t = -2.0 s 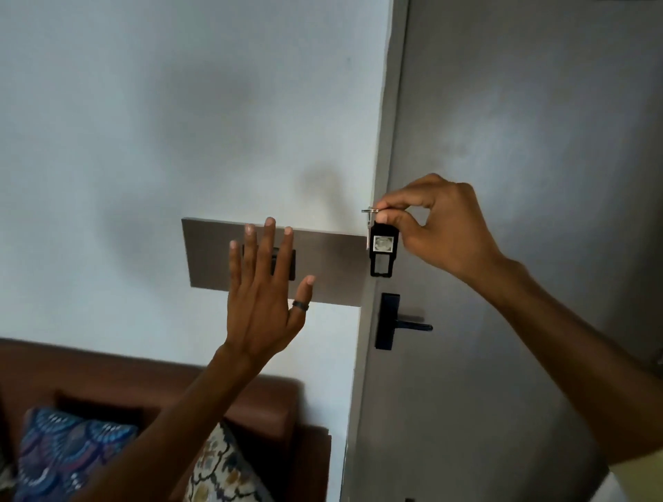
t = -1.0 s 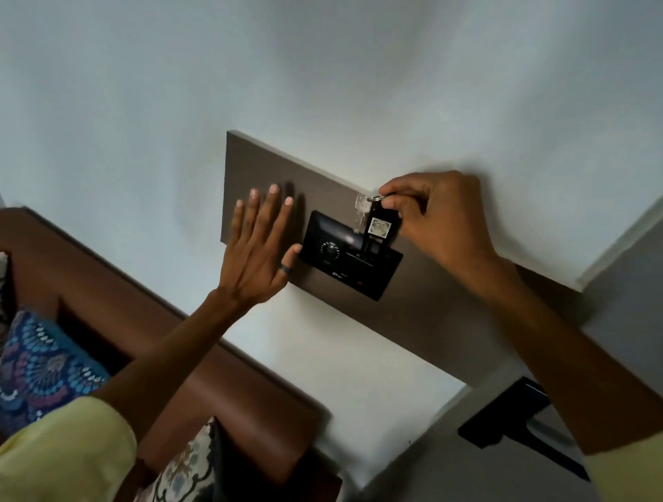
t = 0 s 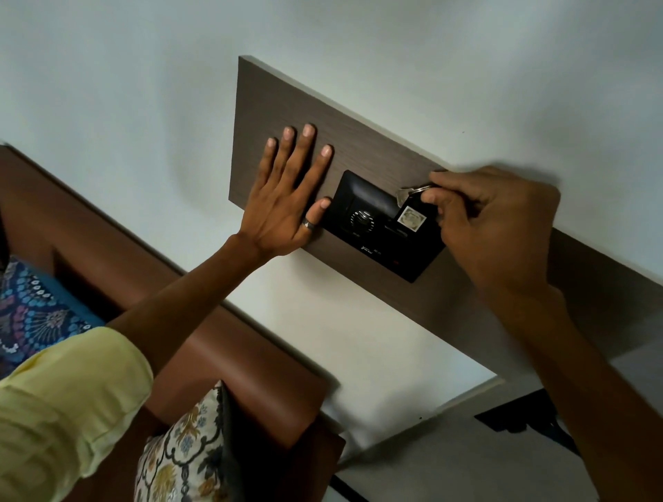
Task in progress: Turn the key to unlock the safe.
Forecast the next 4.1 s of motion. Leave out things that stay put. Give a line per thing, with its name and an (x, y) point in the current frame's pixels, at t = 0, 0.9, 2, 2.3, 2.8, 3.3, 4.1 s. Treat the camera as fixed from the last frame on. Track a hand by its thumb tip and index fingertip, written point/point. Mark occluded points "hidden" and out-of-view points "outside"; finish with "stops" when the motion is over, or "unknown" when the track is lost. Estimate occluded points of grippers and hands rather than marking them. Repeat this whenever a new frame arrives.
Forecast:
right hand: (442, 182)/(440, 173) (428, 202)/(418, 188) (423, 184)/(424, 179) (423, 183)/(430, 171) (429, 184)/(428, 178) (428, 191)/(433, 177) (434, 184)/(426, 180)

